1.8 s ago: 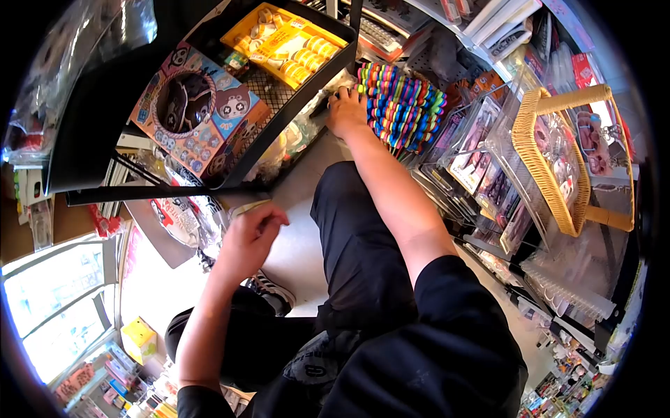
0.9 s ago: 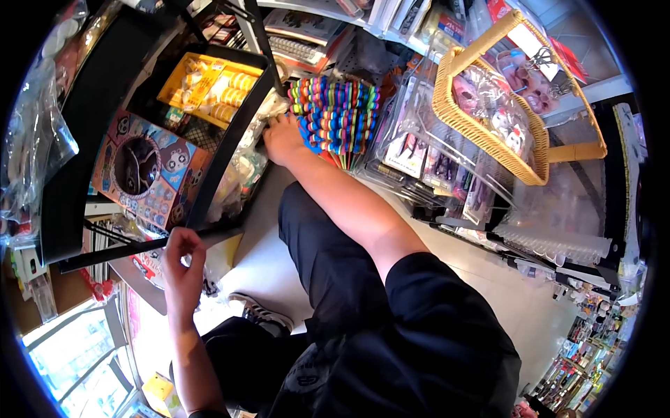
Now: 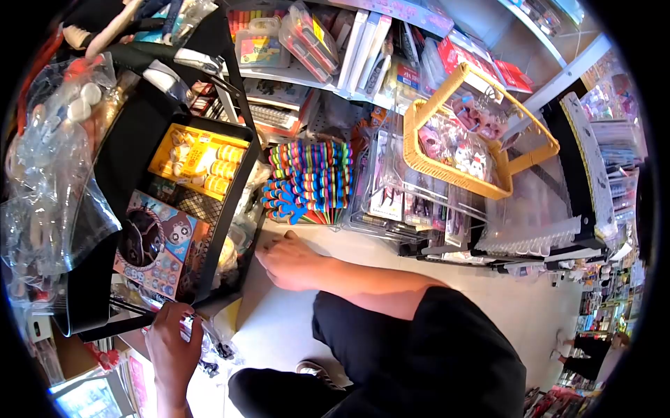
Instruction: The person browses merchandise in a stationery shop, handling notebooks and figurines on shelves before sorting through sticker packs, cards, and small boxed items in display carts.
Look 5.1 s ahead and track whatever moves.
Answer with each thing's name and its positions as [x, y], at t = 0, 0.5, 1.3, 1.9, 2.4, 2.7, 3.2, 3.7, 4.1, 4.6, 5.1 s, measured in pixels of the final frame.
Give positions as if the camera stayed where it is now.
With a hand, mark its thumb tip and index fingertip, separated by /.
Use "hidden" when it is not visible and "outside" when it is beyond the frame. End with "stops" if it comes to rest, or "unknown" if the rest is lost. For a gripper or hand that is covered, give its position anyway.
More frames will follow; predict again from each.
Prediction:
clear plastic case with red contents: [309, 42] [309, 42] [309, 42] [323, 28] [314, 32] [325, 36] [330, 34] [337, 31] stops
left hand: [191, 321]/[186, 314] [189, 316]/[186, 315] [299, 156]/[295, 152] [334, 50]/[302, 29] [329, 44]/[293, 27] [343, 53]/[296, 39] [453, 56]/[448, 41] [467, 77]/[451, 44] [462, 75]/[448, 44] [463, 74]/[449, 47] [466, 69]/[446, 41]
right hand: [274, 265]/[267, 254] [349, 279]/[349, 274] [351, 340]/[352, 330] [380, 287]/[382, 275] [375, 280]/[376, 268] [379, 283]/[379, 270] [383, 292]/[383, 276] [382, 306]/[383, 289] [384, 310]/[385, 291] [380, 311]/[381, 292] [379, 310]/[380, 293]

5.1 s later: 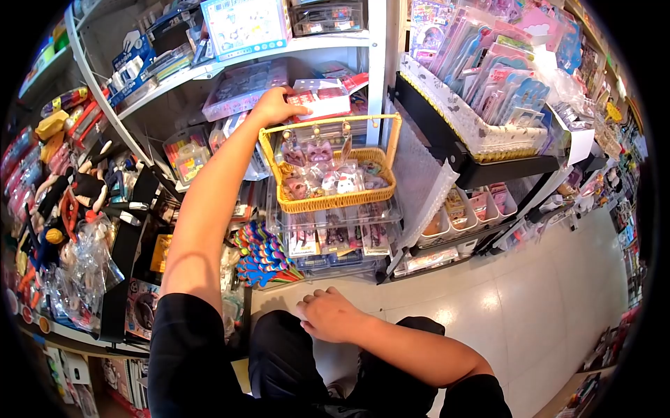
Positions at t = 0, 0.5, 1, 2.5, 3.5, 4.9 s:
left hand: [308, 113]/[295, 99] [312, 109]/[296, 96] [302, 105]/[292, 92] [332, 184]/[338, 168] [338, 195]/[335, 172] [372, 240]/[372, 247]
right hand: [306, 325]/[306, 312] [305, 324]/[308, 312] [309, 325]/[310, 312] [313, 344]/[316, 331] [310, 348]/[314, 334] [352, 343]/[361, 335]

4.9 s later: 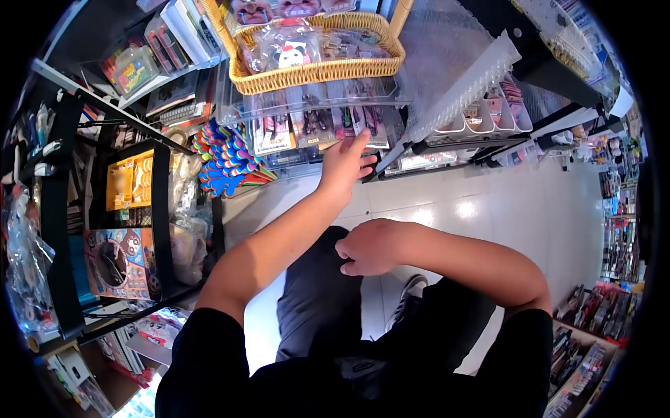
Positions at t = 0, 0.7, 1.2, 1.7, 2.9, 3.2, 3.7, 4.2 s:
packaged miniature sword: [367, 122] [353, 141] [342, 134] [359, 113] stops
left hand: [368, 130]/[366, 140] [346, 188]/[352, 188] [323, 197]/[338, 192] [326, 201]/[343, 202] [353, 324]/[347, 325] [358, 334]/[351, 333] [361, 337]/[354, 336] [363, 336]/[359, 339]
right hand: [345, 271]/[354, 257] [366, 187]/[363, 199] [363, 157]/[360, 165] [383, 136]/[379, 141] [335, 187]/[335, 188] [334, 194]/[333, 194] [342, 193]/[339, 192] [348, 191]/[346, 191]

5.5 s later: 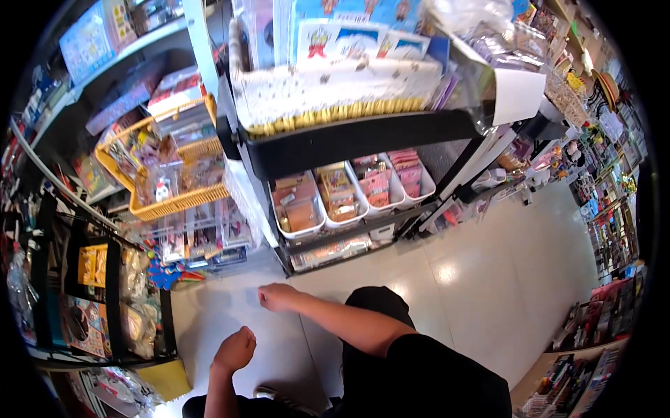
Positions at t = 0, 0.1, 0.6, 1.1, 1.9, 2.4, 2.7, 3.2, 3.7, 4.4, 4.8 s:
bunch of blue cartoon sticker packs: [351, 16] [351, 16] [351, 16] [351, 16] [343, 17] [331, 15] [332, 19] [348, 19] [334, 10] [303, 3] [303, 3]
left hand: [253, 338]/[249, 339] [253, 338]/[249, 338] [248, 314]/[243, 313] [340, 20]/outside [322, 42]/[232, 6] [309, 42]/[250, 12] [322, 53]/[247, 13] [312, 78]/[224, 25] [292, 206]/[217, 105] [271, 220]/[205, 126] [269, 220]/[208, 125]
right hand: [262, 302]/[263, 300] [265, 304]/[267, 300] [284, 314]/[284, 309] [467, 76]/[458, 17] [352, 16]/outside [333, 16]/outside [330, 30]/outside [340, 30]/outside [335, 78]/outside outside outside

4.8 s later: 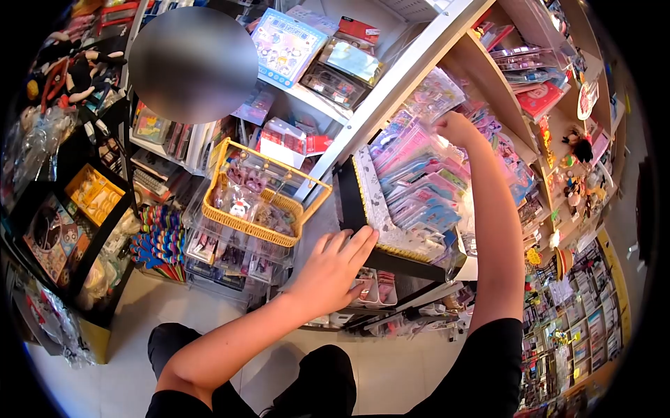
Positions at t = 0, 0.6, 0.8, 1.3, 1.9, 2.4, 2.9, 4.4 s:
right hand: [436, 132]/[437, 131] [441, 145]/[433, 140] [432, 139]/[426, 138] [419, 133]/[420, 130] [427, 138]/[422, 122] [412, 138]/[414, 115] [418, 146]/[417, 124] [440, 152]/[436, 151]

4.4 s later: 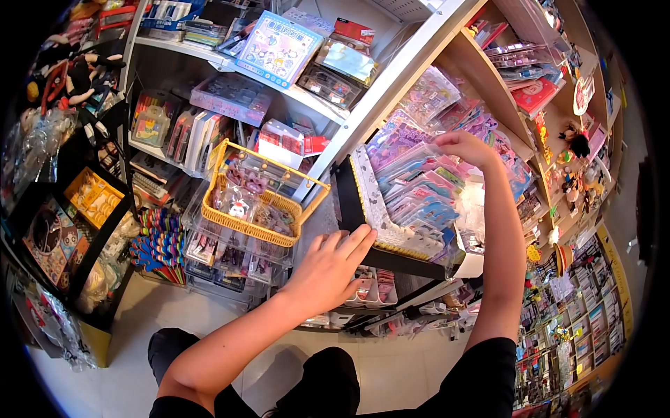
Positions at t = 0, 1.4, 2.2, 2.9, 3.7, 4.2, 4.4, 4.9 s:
right hand: [437, 150]/[433, 149] [417, 122]/[419, 118] [418, 117]/[417, 111] [433, 128]/[431, 122] [417, 122]/[434, 134] [399, 118]/[423, 120] [395, 123]/[419, 116] [420, 111]/[427, 119]

